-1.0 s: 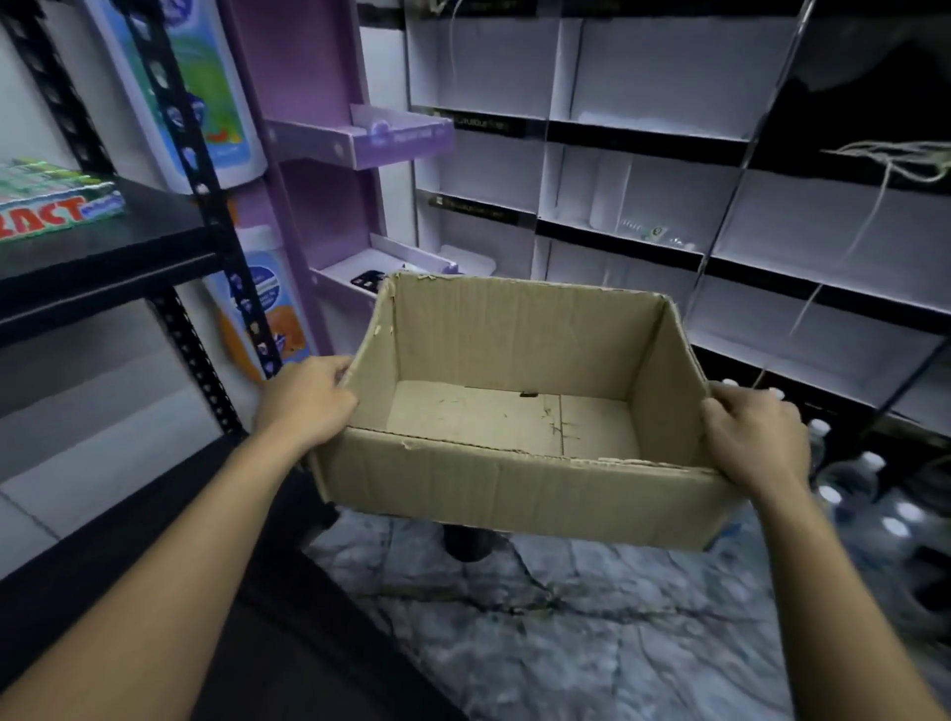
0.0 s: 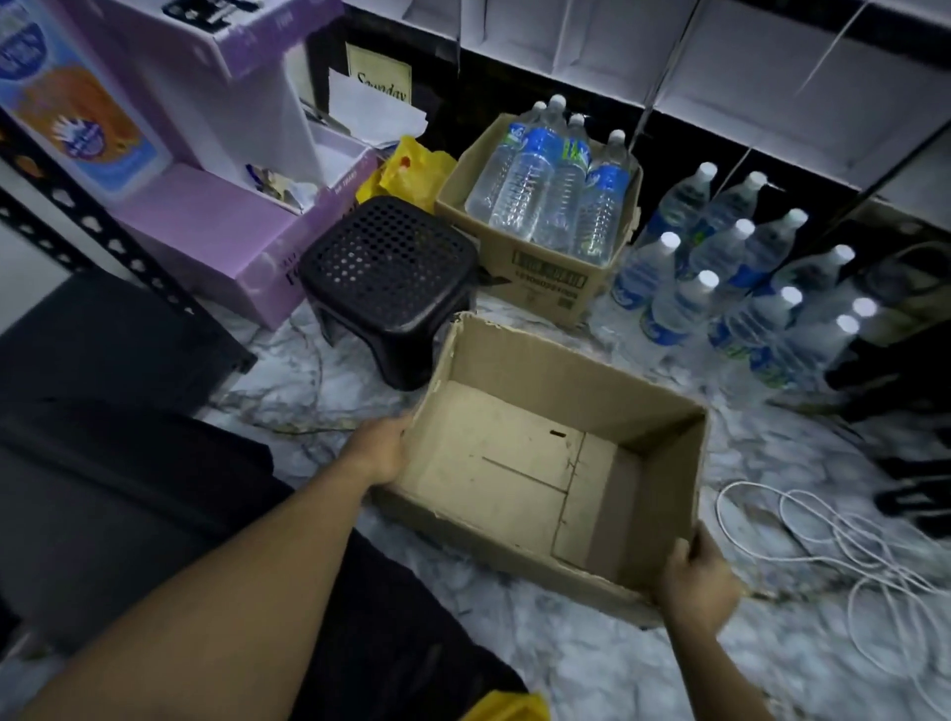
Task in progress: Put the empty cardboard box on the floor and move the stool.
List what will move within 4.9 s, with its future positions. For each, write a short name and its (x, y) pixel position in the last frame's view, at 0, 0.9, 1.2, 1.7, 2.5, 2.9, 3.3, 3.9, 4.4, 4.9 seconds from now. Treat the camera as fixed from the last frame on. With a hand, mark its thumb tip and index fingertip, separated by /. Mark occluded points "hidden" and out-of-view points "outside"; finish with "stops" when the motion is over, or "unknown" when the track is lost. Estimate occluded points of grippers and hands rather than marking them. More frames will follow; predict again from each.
empty brown cardboard box: (542, 464) (543, 466) (515, 453) (525, 457) (466, 442) (460, 423) (452, 418) (453, 429) (483, 439) (407, 409)
black plastic stool: (389, 275) (389, 275) (389, 275) (389, 275) (378, 269) (384, 267) (383, 265) (338, 236) (373, 146) (594, 232)
left hand: (412, 440)/(426, 413) (417, 498)/(398, 480) (392, 474)/(380, 449) (367, 451)/(361, 425) (342, 439)/(347, 430) (343, 437)/(351, 431) (337, 436)/(345, 425) (337, 439)/(349, 430) (309, 402)/(324, 413) (368, 437)/(363, 454)
right hand: (688, 551)/(685, 556) (679, 555)/(694, 533) (636, 538)/(659, 509) (427, 360)/(437, 325) (337, 347)/(368, 272) (364, 340)/(367, 273) (342, 338)/(356, 269) (333, 280)/(341, 216) (386, 211)/(410, 107) (583, 318)/(629, 213)

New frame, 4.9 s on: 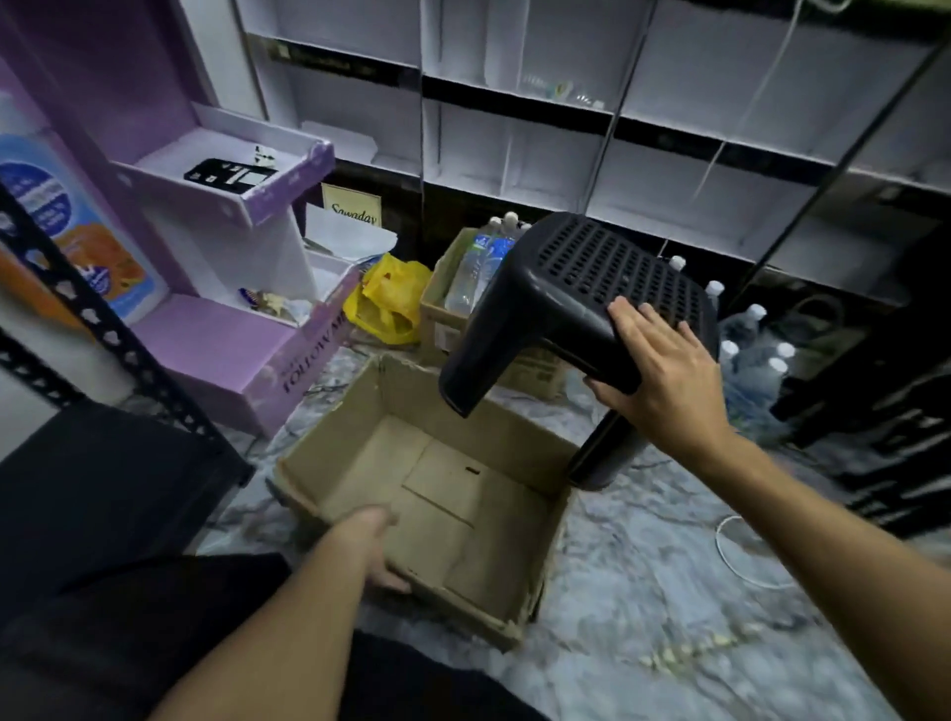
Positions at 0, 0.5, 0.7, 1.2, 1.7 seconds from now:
empty brown cardboard box: (431, 494) (455, 469) (464, 467) stops
black plastic stool: (587, 320) (726, 479) (752, 505) (726, 546) (731, 543)
left hand: (399, 526)/(393, 546) (473, 567)/(472, 569) (487, 563)/(441, 521) (489, 569)/(449, 533) (419, 535)/(405, 525)
right hand: (593, 386)/(616, 305) (739, 543)/(776, 478) (773, 576)/(802, 511) (733, 663)/(713, 592) (559, 521)/(583, 492)

